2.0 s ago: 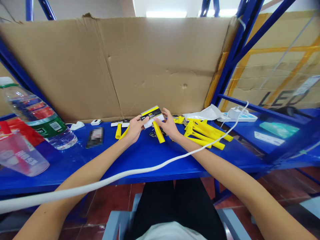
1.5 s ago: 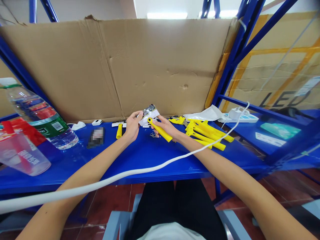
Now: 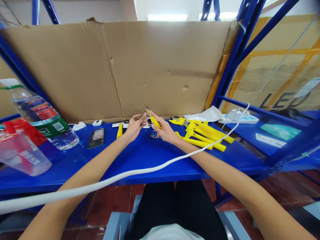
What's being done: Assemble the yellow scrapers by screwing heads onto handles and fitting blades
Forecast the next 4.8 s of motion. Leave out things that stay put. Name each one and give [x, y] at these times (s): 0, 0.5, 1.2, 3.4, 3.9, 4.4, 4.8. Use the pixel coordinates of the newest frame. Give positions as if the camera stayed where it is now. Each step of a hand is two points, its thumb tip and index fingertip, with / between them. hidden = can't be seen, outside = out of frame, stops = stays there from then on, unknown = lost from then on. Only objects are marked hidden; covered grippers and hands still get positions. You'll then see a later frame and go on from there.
yellow scraper with black-and-white blade sleeve: [155, 121] [156, 122] [144, 119] [131, 134] stops
yellow T-shaped scraper handle: hidden [201, 128] [201, 128] [185, 111] [185, 128] [173, 134] [162, 134]
left hand: [146, 114]/[143, 115] [140, 107]/[146, 111] [130, 106]/[131, 109] unknown
right hand: [151, 126]/[149, 112] [155, 125]/[149, 113] [148, 133]/[146, 116] [176, 111]/[184, 110] [172, 117]/[174, 119] [163, 125]/[166, 121] [157, 125]/[161, 119]

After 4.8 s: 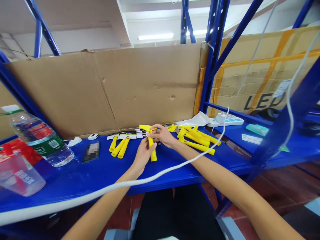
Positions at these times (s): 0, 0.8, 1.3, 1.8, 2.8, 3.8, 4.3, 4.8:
yellow T-shaped scraper handle: [151, 143] [147, 141] [148, 142] [147, 143] [145, 148] [143, 153] [143, 153] [145, 154]
small yellow clamp plate: hidden hidden [175, 127] [176, 117] [180, 108] [157, 118] [154, 129] [153, 136]
metal scraper blade: hidden hidden hidden hidden [171, 105] [150, 134] [151, 135] [157, 140]
left hand: [157, 143]/[150, 137] [153, 135]/[151, 134] [154, 135]/[152, 134] [153, 135]/[152, 134] [152, 132]/[152, 136] [152, 134]/[150, 138] [154, 136]/[151, 138] [155, 139]/[156, 139]
right hand: [147, 135]/[152, 129] [172, 128]/[177, 125] [176, 129]/[177, 127] [177, 122]/[179, 120] [172, 109]/[175, 113] [159, 116]/[155, 122] [152, 129]/[154, 130] [151, 136]/[152, 133]

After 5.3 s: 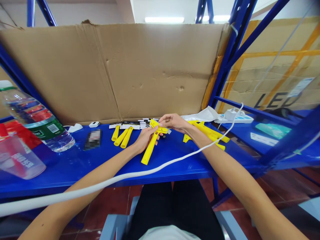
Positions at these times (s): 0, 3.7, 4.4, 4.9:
yellow T-shaped scraper handle: [151, 145] [150, 130] [145, 130] [148, 136]
small yellow clamp plate: [158, 126] [148, 114] [141, 115] [147, 120]
metal scraper blade: [165, 130] [148, 110] [141, 112] [147, 116]
left hand: [160, 126]/[161, 129] [150, 116]/[151, 118] [145, 114]/[145, 118] [149, 120]/[150, 121]
right hand: [159, 126]/[160, 122] outside/[142, 226] [157, 139]/[157, 138] [158, 127]/[157, 128]

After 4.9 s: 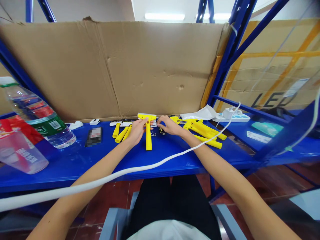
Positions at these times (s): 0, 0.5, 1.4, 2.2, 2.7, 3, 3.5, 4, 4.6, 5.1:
yellow T-shaped scraper handle: [148, 133] [151, 138] [152, 138] [156, 129] [157, 128] [158, 128] [157, 129] [155, 134] [155, 135] [155, 141]
small yellow clamp plate: [147, 117] [151, 123] [151, 123] [157, 114] [160, 117] [161, 117] [160, 116] [158, 119] [158, 120] [156, 125]
metal scraper blade: [147, 114] hidden hidden [158, 111] [161, 115] [162, 114] [161, 114] [159, 117] [159, 118] [157, 122]
left hand: [149, 118]/[150, 119] [155, 124]/[155, 124] [153, 124]/[154, 124] [88, 134]/[92, 130] [88, 136]/[94, 124] [87, 135]/[87, 130] [86, 135]/[87, 133] [87, 136]/[88, 136] [88, 137]/[88, 139] [83, 136]/[84, 138]
right hand: [158, 124]/[157, 126] [156, 122]/[156, 123] [153, 124]/[156, 121] [161, 116]/[162, 114] [163, 119]/[164, 118] [164, 117]/[164, 118] [163, 118]/[163, 119] [161, 121]/[162, 121] [160, 122]/[161, 121] [158, 126]/[158, 125]

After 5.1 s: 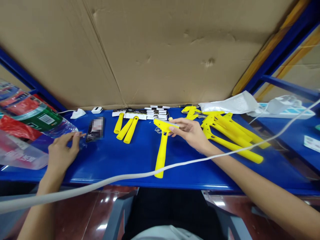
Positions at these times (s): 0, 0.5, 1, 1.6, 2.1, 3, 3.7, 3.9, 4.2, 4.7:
yellow T-shaped scraper handle: [162, 148] [162, 145] [162, 147] [162, 149] [163, 146] [162, 151] [161, 153] stops
small yellow clamp plate: [166, 126] [166, 123] [165, 125] [164, 126] [166, 124] [164, 129] [162, 130] [162, 130] [162, 132] [161, 132]
metal scraper blade: [167, 122] [168, 119] [166, 121] [166, 122] [167, 119] [165, 124] [163, 126] stops
left hand: [79, 133]/[82, 133] [84, 134]/[87, 130] [85, 134]/[87, 131] [84, 134]/[88, 132] [85, 134]/[86, 132] [85, 135]/[88, 132] [85, 134]/[87, 129] [89, 136]/[92, 132] [92, 138]/[95, 131] [94, 136]/[96, 128]
right hand: [168, 130]/[168, 123] [169, 127]/[170, 121] [168, 129]/[169, 122] [167, 130]/[167, 123] [170, 128]/[170, 121] [167, 132]/[167, 126] [167, 132]/[165, 127] [166, 132]/[165, 127] [165, 134]/[164, 128] [165, 135]/[164, 130]

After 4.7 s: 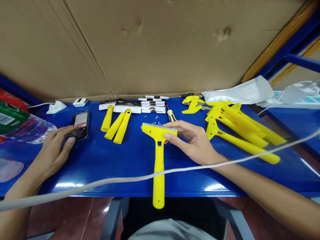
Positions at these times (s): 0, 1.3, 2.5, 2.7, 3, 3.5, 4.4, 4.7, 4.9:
yellow T-shaped scraper handle: [159, 163] [159, 163] [176, 164] [179, 167] [175, 164] [172, 160] [173, 160] stops
small yellow clamp plate: [159, 133] [159, 132] [169, 135] [168, 138] [168, 135] [168, 131] [169, 130] [169, 129] [169, 127]
metal scraper blade: [159, 127] [160, 127] [166, 130] [165, 134] [165, 130] [165, 125] [169, 126] [169, 125] [169, 122]
left hand: [74, 137]/[78, 126] [59, 139]/[64, 136] [155, 126]/[155, 125] [155, 126]/[154, 125] [151, 125]/[150, 127] [140, 107]/[142, 105] [155, 135]/[163, 134] [153, 134]/[161, 132] [152, 128]/[160, 116]
right hand: [164, 137]/[162, 129] [165, 136]/[163, 127] [171, 136]/[166, 132] [172, 139]/[165, 134] [170, 136]/[165, 129] [171, 132]/[170, 125] [173, 130]/[171, 124] stops

